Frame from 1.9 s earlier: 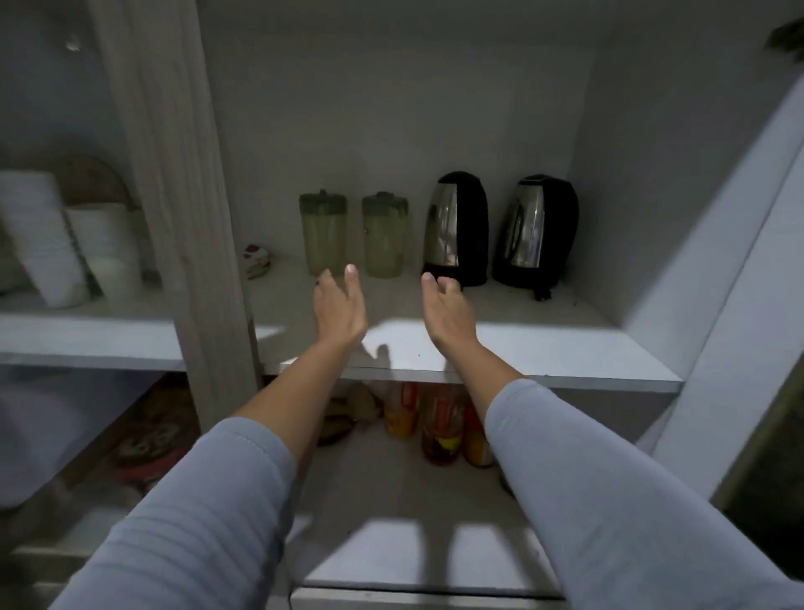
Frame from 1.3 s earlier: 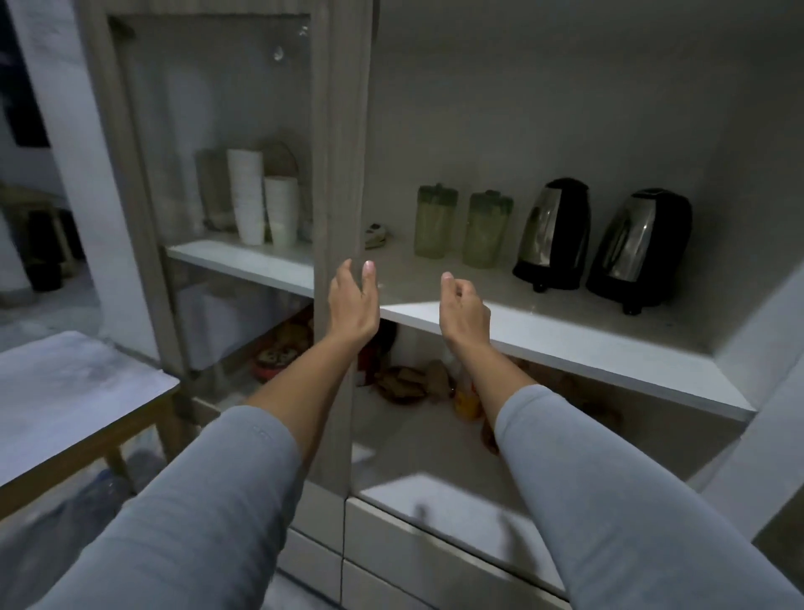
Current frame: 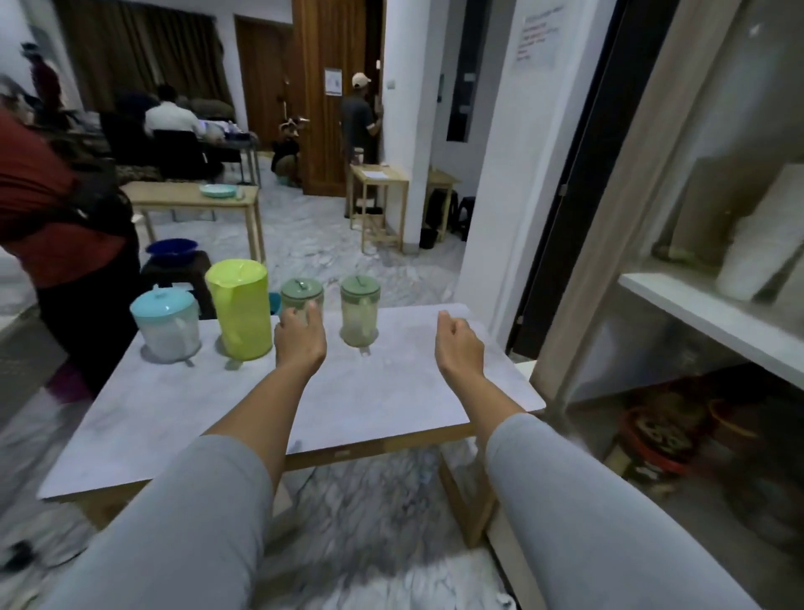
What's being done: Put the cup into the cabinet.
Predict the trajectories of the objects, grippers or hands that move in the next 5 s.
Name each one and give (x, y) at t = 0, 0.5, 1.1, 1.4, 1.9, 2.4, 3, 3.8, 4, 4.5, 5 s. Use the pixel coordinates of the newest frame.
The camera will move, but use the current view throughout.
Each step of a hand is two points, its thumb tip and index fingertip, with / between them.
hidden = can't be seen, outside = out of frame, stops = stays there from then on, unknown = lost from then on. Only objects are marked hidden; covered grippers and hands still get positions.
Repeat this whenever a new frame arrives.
translucent pitcher with green lid: (301, 302) (301, 302) (304, 308) (303, 309) (315, 306) (372, 303) (492, 375) outside outside hidden hidden
translucent pitcher with green lid: (359, 311) (359, 311) (360, 306) (362, 307) (375, 308) (453, 320) (593, 424) outside hidden hidden hidden
left hand: (310, 301)/(295, 311) (312, 296)/(299, 311) (322, 302)/(301, 317) (322, 304)/(307, 321) (323, 296)/(314, 311) (379, 298)/(375, 314) (505, 372)/(489, 390) outside unknown
right hand: (450, 310)/(442, 328) (386, 288)/(390, 300) (357, 305)/(370, 312) (359, 310)/(370, 315) (376, 309)/(386, 314) (458, 327)/(469, 329) (608, 442)/(622, 447) outside unknown

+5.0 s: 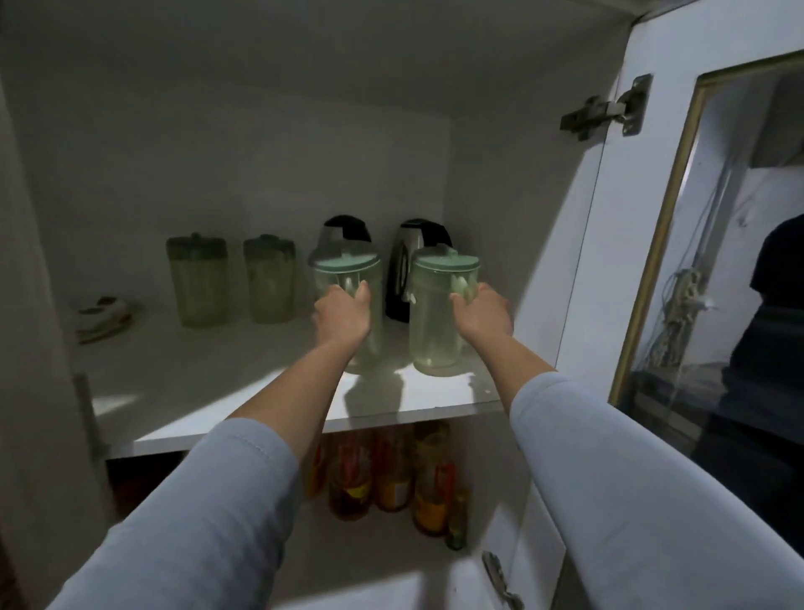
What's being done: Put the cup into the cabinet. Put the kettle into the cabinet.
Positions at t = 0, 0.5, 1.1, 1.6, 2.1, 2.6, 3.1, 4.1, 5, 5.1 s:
translucent pitcher with green lid: (349, 306) (364, 304) (371, 311) stops
left hand: (361, 282)/(342, 302) (378, 280)/(361, 304) (387, 270)/(358, 303) (330, 329)/(287, 350) outside unknown
right hand: (455, 292)/(472, 296) (457, 290)/(472, 294) (467, 291)/(496, 286) (438, 341)/(445, 337) (201, 463)/(215, 458) unknown

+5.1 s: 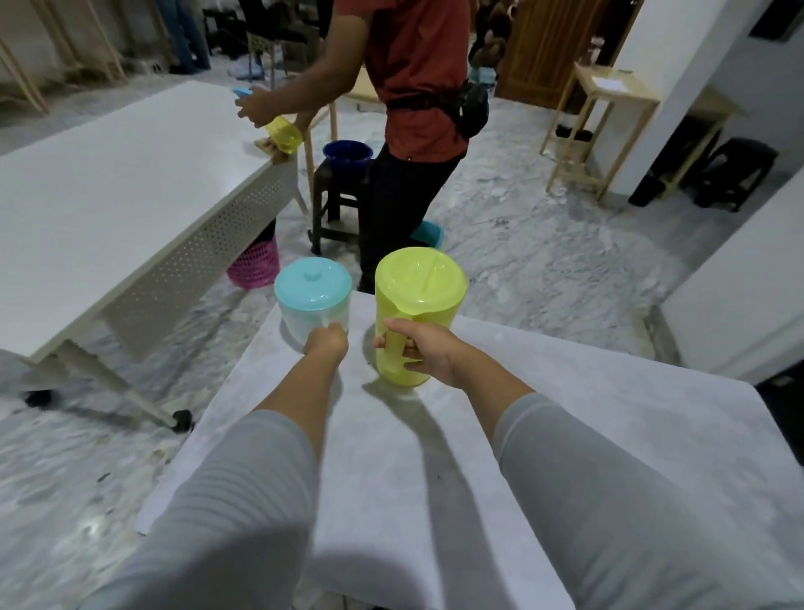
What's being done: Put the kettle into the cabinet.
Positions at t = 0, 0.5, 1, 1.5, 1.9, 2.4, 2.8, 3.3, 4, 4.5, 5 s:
clear pitcher with blue lid: (314, 303) (335, 313) (436, 331) (671, 457) outside hidden hidden hidden hidden hidden hidden
tall lime-green pitcher: (416, 316) (447, 330) (624, 366) outside outside hidden hidden hidden hidden hidden hidden
left hand: (334, 325)/(323, 338) (335, 321)/(328, 338) (443, 364)/(429, 365) (668, 496)/(636, 461) outside unknown
right hand: (381, 322)/(376, 337) (453, 318)/(455, 338) (673, 378)/(671, 404) outside outside unknown

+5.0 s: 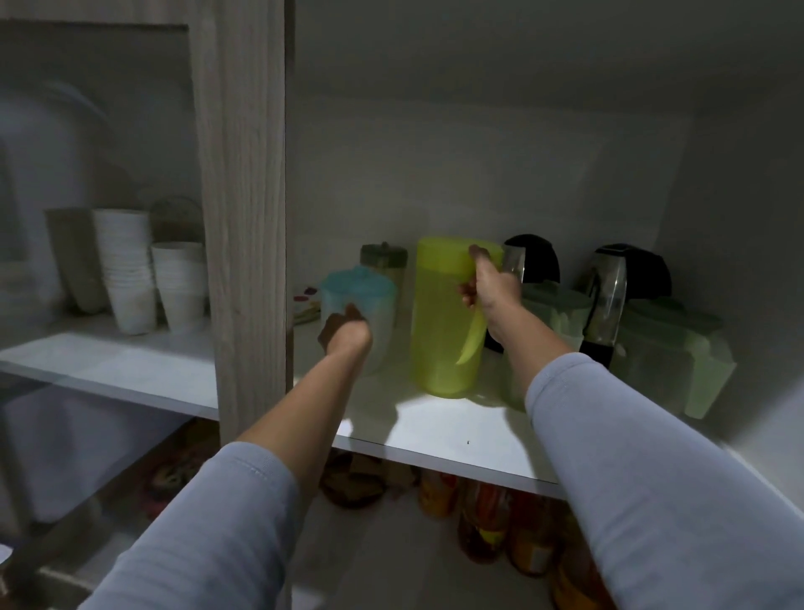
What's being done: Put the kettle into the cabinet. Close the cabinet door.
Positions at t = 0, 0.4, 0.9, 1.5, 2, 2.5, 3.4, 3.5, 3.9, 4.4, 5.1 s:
wood-framed glass cabinet door: outside outside outside outside outside outside outside outside outside outside (635, 450)
left hand: (342, 303)/(345, 328) (358, 291)/(327, 291) (419, 313)/(387, 290) (508, 386)/(453, 345) outside/(776, 557) unknown
right hand: (471, 247)/(473, 275) (471, 248)/(485, 272) (562, 281)/(569, 287) (789, 408)/(785, 379) unknown

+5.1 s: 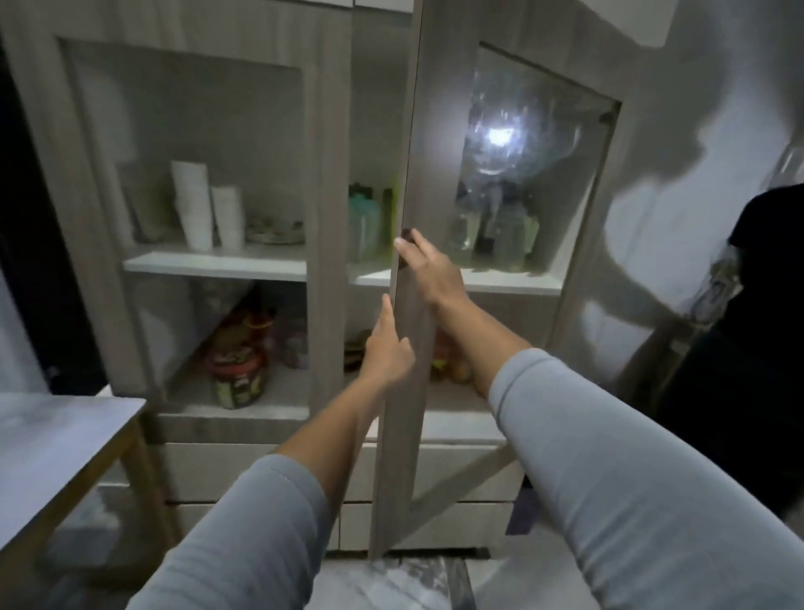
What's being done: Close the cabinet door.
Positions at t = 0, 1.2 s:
wood-framed glass cabinet door: (502, 270) (448, 241)
left hand: (404, 335)/(381, 290) (343, 279)/(351, 243)
right hand: (396, 236)/(409, 224) (355, 208)/(360, 194)

